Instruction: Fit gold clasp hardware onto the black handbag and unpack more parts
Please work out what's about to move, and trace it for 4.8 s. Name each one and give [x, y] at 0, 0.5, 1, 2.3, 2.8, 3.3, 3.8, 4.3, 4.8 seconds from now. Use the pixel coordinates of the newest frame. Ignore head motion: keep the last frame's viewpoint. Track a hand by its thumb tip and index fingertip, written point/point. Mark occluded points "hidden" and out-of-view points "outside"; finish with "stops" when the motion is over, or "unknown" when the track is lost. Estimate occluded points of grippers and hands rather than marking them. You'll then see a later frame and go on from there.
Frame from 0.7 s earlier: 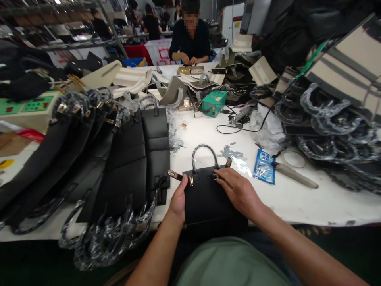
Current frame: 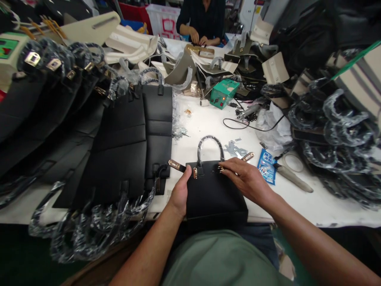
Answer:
black handbag panel with wrapped handle: [214, 193] [214, 194] [214, 194] [215, 196] [216, 195] [216, 200] [220, 208] [247, 237] outside
small gold clasp: [220, 168] [215, 169] [214, 170] [214, 171] [213, 171] [211, 173] [228, 185] [264, 211] hidden
left hand: [192, 168]/[209, 168] [193, 168]/[208, 168] [194, 167]/[210, 169] [197, 170]/[209, 169] [196, 168]/[211, 169] [196, 167]/[212, 169] [200, 180]/[220, 177] [229, 206]/[244, 198] unknown
right hand: [224, 171]/[217, 166] [220, 172]/[214, 169] [218, 173]/[211, 170] [216, 176]/[215, 174] [216, 173]/[213, 172] [213, 174]/[211, 173] [234, 215]/[228, 199] [256, 255]/[251, 226] unknown

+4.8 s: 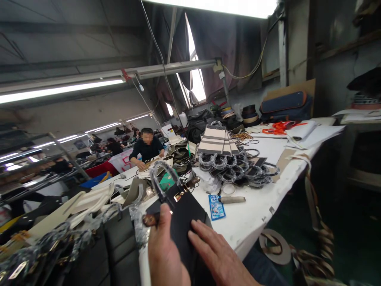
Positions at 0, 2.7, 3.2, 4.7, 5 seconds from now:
black handbag panel with wrapped handle: [92, 266] outside outside [184, 256] [176, 249]
right hand: [197, 268]/[188, 237] outside [136, 266]/[132, 260] [199, 226]/[200, 220] [174, 208]/[176, 207]

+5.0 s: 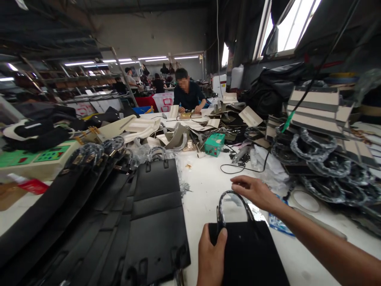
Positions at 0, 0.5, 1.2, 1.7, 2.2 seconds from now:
black handbag panel with wrapped handle: [245, 256] [246, 256] [248, 256] [250, 271] [246, 273]
right hand: [232, 186]/[230, 183] [187, 168]/[185, 166] [216, 172]/[214, 172] [242, 234]/[239, 231] [236, 235]/[230, 228]

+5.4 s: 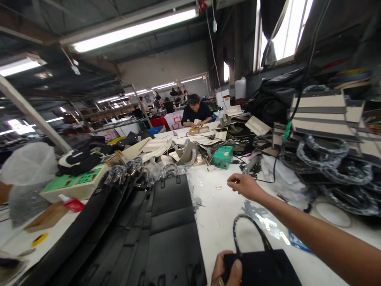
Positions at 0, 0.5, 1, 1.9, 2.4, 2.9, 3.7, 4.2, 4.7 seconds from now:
black handbag panel with wrapped handle: hidden [260, 276] outside outside outside outside outside outside outside
small gold clasp: [218, 188] [218, 188] [269, 213] [264, 235] [274, 247] [288, 260] [287, 257] [290, 255] [288, 262]
right hand: [229, 184]/[229, 185] [219, 189]/[218, 187] [268, 218]/[271, 212] [265, 240]/[260, 234] [277, 249]/[277, 244] [290, 265]/[288, 264] [288, 257]/[289, 259] [293, 260]/[291, 259] [290, 268]/[288, 267]

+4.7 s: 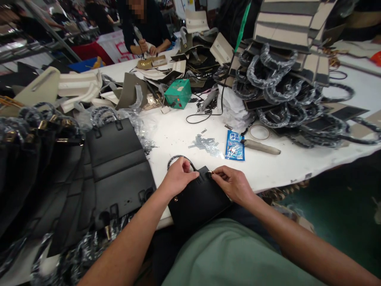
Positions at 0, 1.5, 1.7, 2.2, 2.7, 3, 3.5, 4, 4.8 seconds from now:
black handbag panel with wrapped handle: [199, 200] [194, 211] [193, 212] [193, 213] [193, 210] stops
small gold clasp: [213, 173] [207, 182] [206, 184] [207, 183] [207, 182] [204, 182] [208, 183] [208, 187] [204, 187]
left hand: [198, 174]/[191, 170] [201, 182]/[200, 177] [201, 181]/[202, 177] [199, 183]/[202, 179] [199, 182]/[199, 182] [199, 182]/[199, 182] [199, 186]/[200, 182] stops
right hand: [213, 176]/[213, 176] [210, 187]/[210, 186] [209, 188]/[208, 187] [210, 189]/[207, 182] [211, 187]/[208, 182] [207, 189]/[204, 184] [211, 189]/[207, 182] [211, 194]/[207, 188] [207, 192]/[205, 188]

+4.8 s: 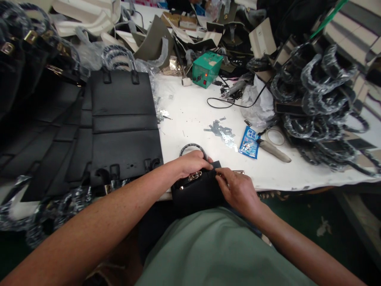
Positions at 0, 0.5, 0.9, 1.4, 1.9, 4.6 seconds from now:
black handbag panel with wrapped handle: [198, 189] [198, 190] [198, 190] [199, 190] [205, 188] [203, 147]
small gold clasp: [217, 171] [219, 169] [218, 170] [216, 167] [223, 161] [222, 129]
left hand: [213, 170]/[214, 167] [212, 169]/[213, 163] [212, 169]/[212, 161] [210, 163]/[211, 162] [214, 157]/[217, 159] [168, 135]/[173, 127]
right hand: [220, 177]/[217, 173] [219, 175]/[217, 171] [219, 175]/[215, 173] [218, 172]/[214, 167] [220, 167]/[217, 156] [223, 93]/[217, 106]

